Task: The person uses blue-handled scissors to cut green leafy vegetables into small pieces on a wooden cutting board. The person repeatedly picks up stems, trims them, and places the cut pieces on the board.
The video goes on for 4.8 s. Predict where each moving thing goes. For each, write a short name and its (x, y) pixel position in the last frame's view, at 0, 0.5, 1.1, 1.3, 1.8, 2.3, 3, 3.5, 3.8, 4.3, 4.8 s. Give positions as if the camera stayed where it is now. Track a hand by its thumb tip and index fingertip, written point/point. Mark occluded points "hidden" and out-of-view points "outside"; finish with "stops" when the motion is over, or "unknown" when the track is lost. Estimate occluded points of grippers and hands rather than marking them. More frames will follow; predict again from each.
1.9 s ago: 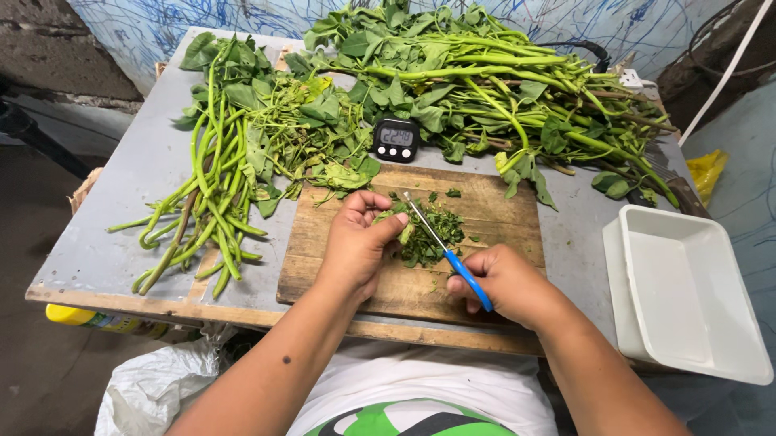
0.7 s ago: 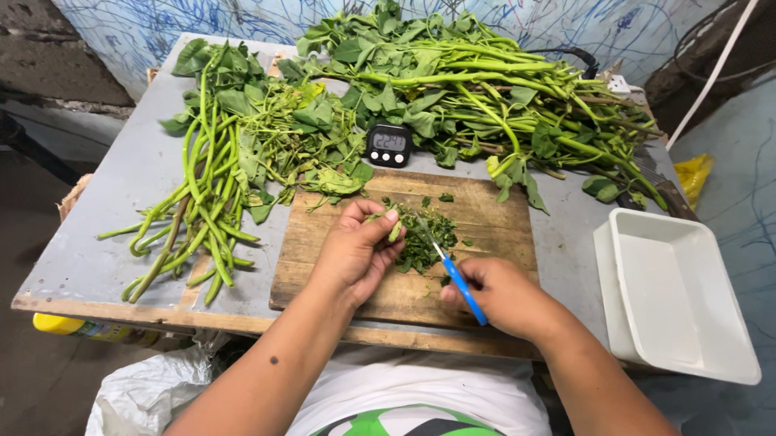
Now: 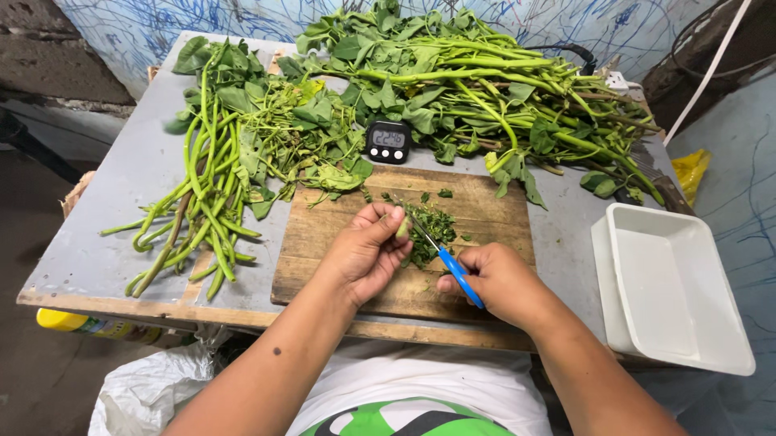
small rolled bunch of green leaves: (400, 226) (395, 214) (395, 222) (389, 220) (389, 224) (393, 227) (395, 223) (379, 218) (385, 220) (388, 220) (392, 215)
left hand: (398, 210)/(392, 214) (395, 207)/(387, 207) (414, 222)/(405, 213) (408, 218)/(406, 212) (405, 223)/(398, 221) (409, 230)/(404, 228) (401, 223)/(394, 219) (388, 217)/(379, 213) (394, 216)/(394, 215) (398, 216)/(395, 221) (397, 216)/(395, 214)
right hand: (437, 287)/(462, 295) (441, 296)/(464, 297) (430, 283)/(457, 282) (429, 288)/(456, 287) (443, 290)/(467, 296) (436, 297)/(454, 288) (430, 295)/(459, 279) (444, 287)/(469, 291) (433, 295)/(460, 285) (433, 286)/(463, 291) (431, 291)/(451, 277)

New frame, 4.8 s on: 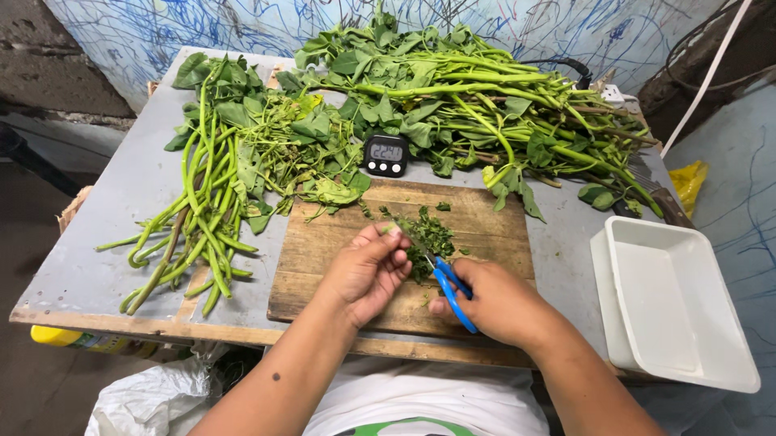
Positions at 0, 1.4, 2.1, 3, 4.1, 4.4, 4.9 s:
blue-handled scissors: (440, 268) (436, 265) (436, 262) (462, 249) hidden hidden hidden
left hand: (395, 231)/(393, 228) (400, 237)/(392, 236) (395, 233)/(393, 233) (402, 239)/(396, 241) (337, 227)/(337, 224) (334, 228)/(335, 225) (292, 177)/(288, 168)
right hand: (429, 307)/(450, 292) (429, 301)/(454, 296) (427, 297)/(462, 292) (450, 283)/(480, 274) (295, 143)/(279, 139) (277, 150)/(272, 149) (274, 112)/(281, 104)

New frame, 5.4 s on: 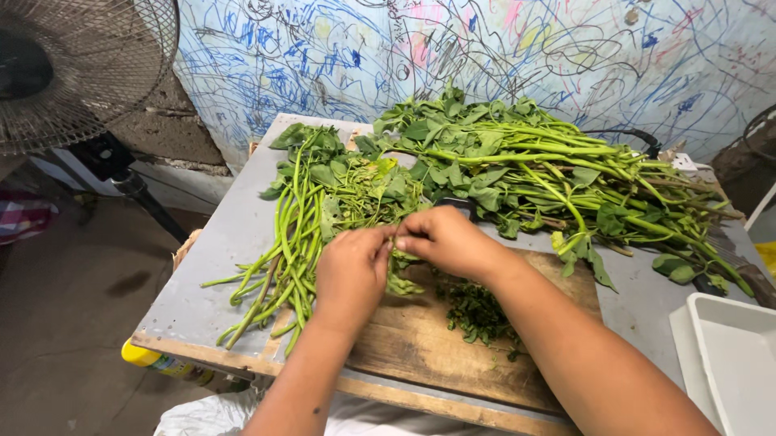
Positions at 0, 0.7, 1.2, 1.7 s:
leafy green sprig: (395, 257) (411, 304) (412, 313) (415, 302)
left hand: (388, 244)/(393, 230) (415, 276)/(421, 273) (421, 282)/(425, 284) (416, 273)/(415, 265)
right hand: (397, 245)/(399, 244) (423, 270)/(426, 264) (433, 270)/(431, 263) (417, 285)/(420, 279)

